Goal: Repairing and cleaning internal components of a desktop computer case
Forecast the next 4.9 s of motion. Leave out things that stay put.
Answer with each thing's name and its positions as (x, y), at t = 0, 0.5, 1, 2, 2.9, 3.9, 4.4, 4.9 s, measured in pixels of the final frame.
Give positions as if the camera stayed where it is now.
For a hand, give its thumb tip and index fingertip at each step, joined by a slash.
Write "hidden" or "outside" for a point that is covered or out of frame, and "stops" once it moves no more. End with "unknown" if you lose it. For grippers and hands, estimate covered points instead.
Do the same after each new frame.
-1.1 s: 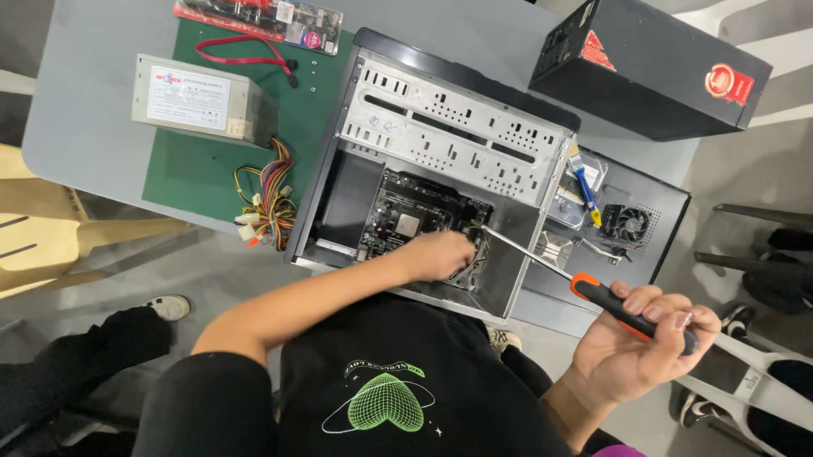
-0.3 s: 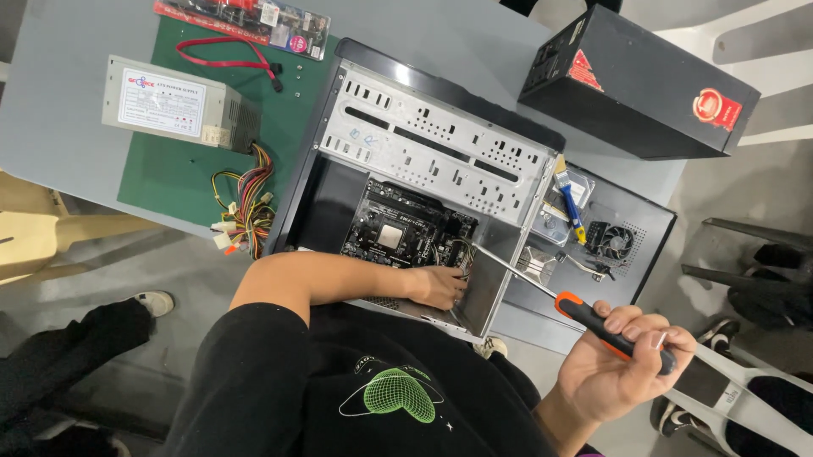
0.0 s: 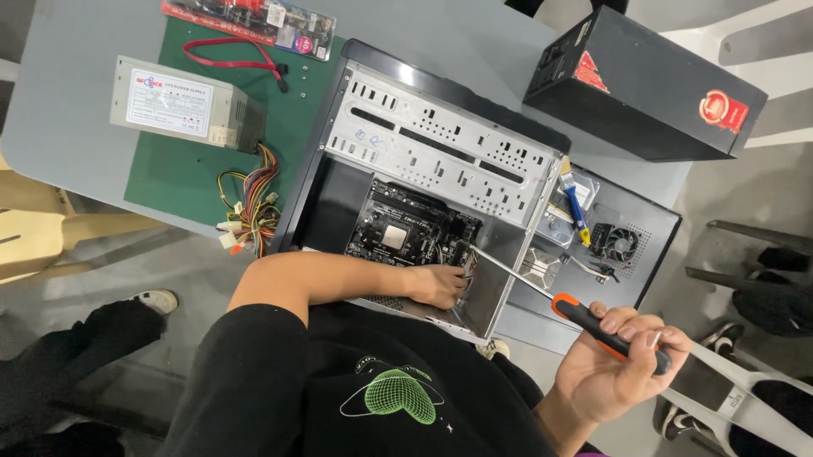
long screwdriver with black and orange handle: (567, 306) (559, 300) (559, 301) (530, 284) (446, 286) (460, 295) (487, 296) (539, 300)
small metal screw: hidden hidden hidden (388, 199) (174, 157) (186, 157) stops
left hand: (443, 298)/(444, 297) (441, 298)/(453, 299) (439, 298)/(451, 295) (385, 198)/(375, 202) (168, 158)/(162, 158) (184, 168)/(175, 159) (182, 172)/(172, 164) (182, 176)/(168, 158)
right hand: (645, 334)/(655, 340) (641, 324)/(649, 330) (637, 324)/(646, 330) (604, 303)/(620, 309) (509, 302)/(527, 312) (517, 310)/(536, 316) (530, 300)/(545, 313) (613, 328)/(636, 322)

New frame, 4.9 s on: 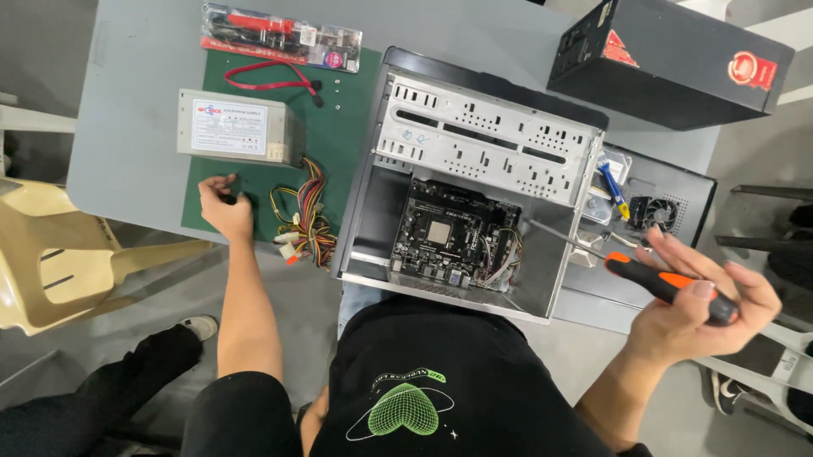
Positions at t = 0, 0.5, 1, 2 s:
long screwdriver with black and orange handle: (622, 265) (684, 275) (575, 274) hidden
left hand: (236, 199)/(223, 183) (235, 191)/(222, 184) (242, 192)/(223, 184) (254, 197)/(238, 197)
right hand: (710, 279)/(726, 273) (749, 290)/(751, 293) (571, 267)/(580, 267) (585, 245)/(589, 242)

